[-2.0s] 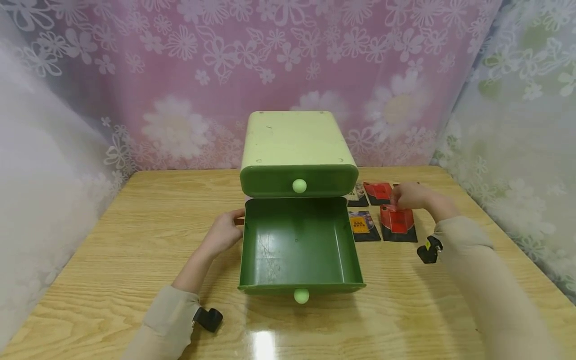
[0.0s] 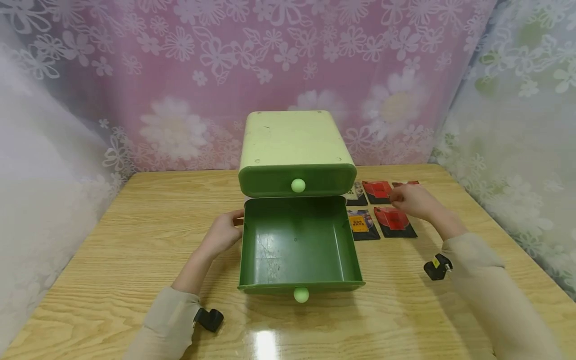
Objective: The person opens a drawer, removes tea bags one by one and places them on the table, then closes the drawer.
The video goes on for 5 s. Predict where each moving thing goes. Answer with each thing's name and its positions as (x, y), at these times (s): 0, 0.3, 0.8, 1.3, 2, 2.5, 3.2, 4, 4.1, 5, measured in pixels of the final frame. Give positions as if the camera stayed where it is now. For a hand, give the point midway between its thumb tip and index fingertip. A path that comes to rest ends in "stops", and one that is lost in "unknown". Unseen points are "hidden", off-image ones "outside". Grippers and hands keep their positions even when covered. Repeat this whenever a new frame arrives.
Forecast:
green plastic drawer with round knob: (300, 251) (300, 251) (300, 251) (300, 251) (300, 251) (300, 250) (300, 250) (299, 238) (299, 236) (296, 217)
right hand: (396, 203) (392, 209) (376, 214) (346, 243) (299, 307) (297, 305) (302, 303) (301, 268) (302, 264) (295, 227)

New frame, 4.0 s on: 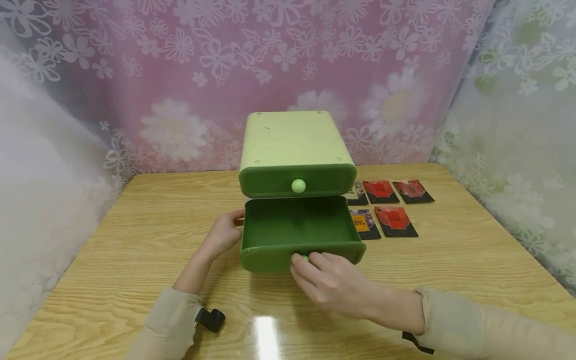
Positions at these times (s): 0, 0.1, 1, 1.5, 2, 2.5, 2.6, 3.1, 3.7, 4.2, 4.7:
green plastic drawer with round knob: (300, 238) (299, 236) (296, 217) (294, 210) stops
green plastic drawer with round knob: hidden hidden (290, 233) (290, 233) (290, 233) (290, 233) (290, 233) (292, 231) (294, 235) (297, 243) (298, 249)
left hand: (253, 221) (254, 221) (260, 220) (265, 217) stops
right hand: (302, 268) (302, 263) (295, 227) (299, 218) (299, 216) (297, 235) (299, 238) (296, 240) (298, 248) (300, 260) (302, 271)

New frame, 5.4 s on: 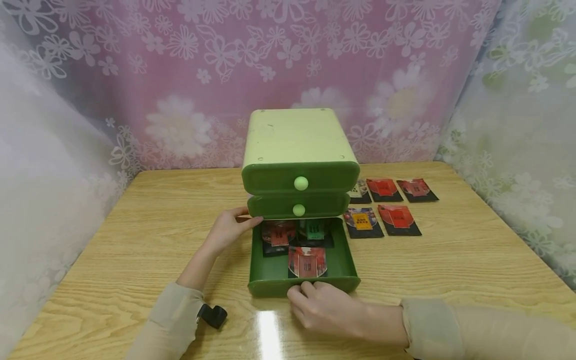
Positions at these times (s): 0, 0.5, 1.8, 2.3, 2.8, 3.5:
pinkish red and black tea bag: (308, 263) (308, 263) (308, 263) (309, 281) stops
right hand: (303, 297) (304, 320) (320, 265) (321, 271) stops

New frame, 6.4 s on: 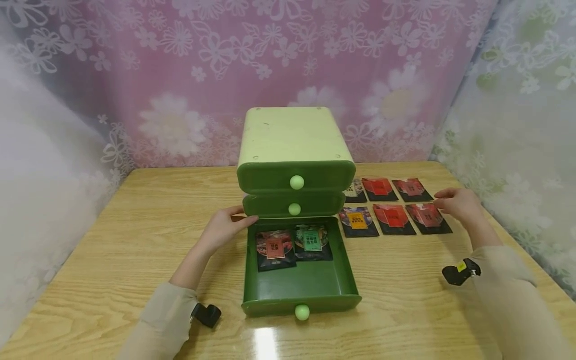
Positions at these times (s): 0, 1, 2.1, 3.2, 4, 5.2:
brownish red and black tea bag: (275, 250) (275, 250) (273, 250) (279, 270) (287, 249) (379, 238)
right hand: (438, 197) (360, 218) (285, 253) (292, 245) (304, 238) (394, 227)

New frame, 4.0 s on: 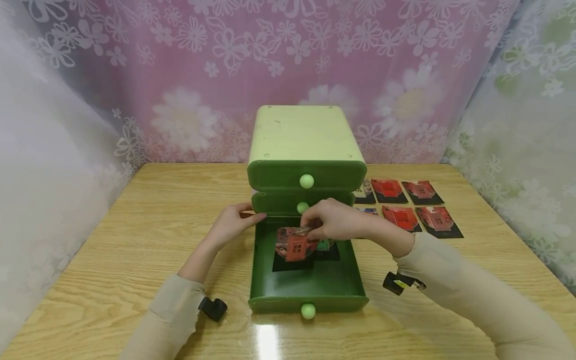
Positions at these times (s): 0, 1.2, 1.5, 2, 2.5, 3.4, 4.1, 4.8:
brownish red and black tea bag: (295, 248) (389, 240) (385, 260) (377, 263) stops
green and black tea bag: (326, 247) (326, 247) (326, 247) (326, 247) (326, 247) (326, 247) (326, 247) (313, 244)
right hand: (313, 238) (405, 230) (399, 245) (383, 246) (385, 245) (380, 235) (328, 238) (319, 240)

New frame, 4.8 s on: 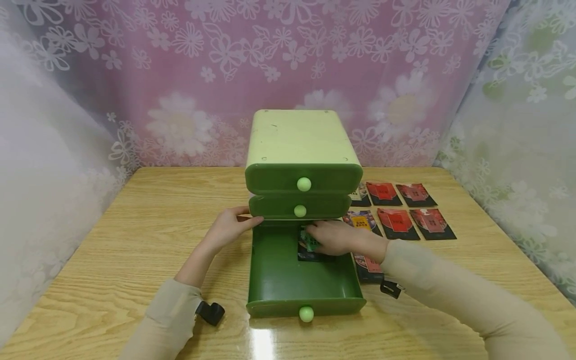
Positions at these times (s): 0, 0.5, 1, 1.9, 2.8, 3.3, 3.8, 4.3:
green and black tea bag: (312, 245) (313, 249) (319, 260) (323, 257) (382, 237) (416, 246) (423, 261) (417, 261)
right hand: (316, 242) (315, 244) (320, 252) (330, 239) (392, 218) (423, 226) (427, 239) (413, 242)

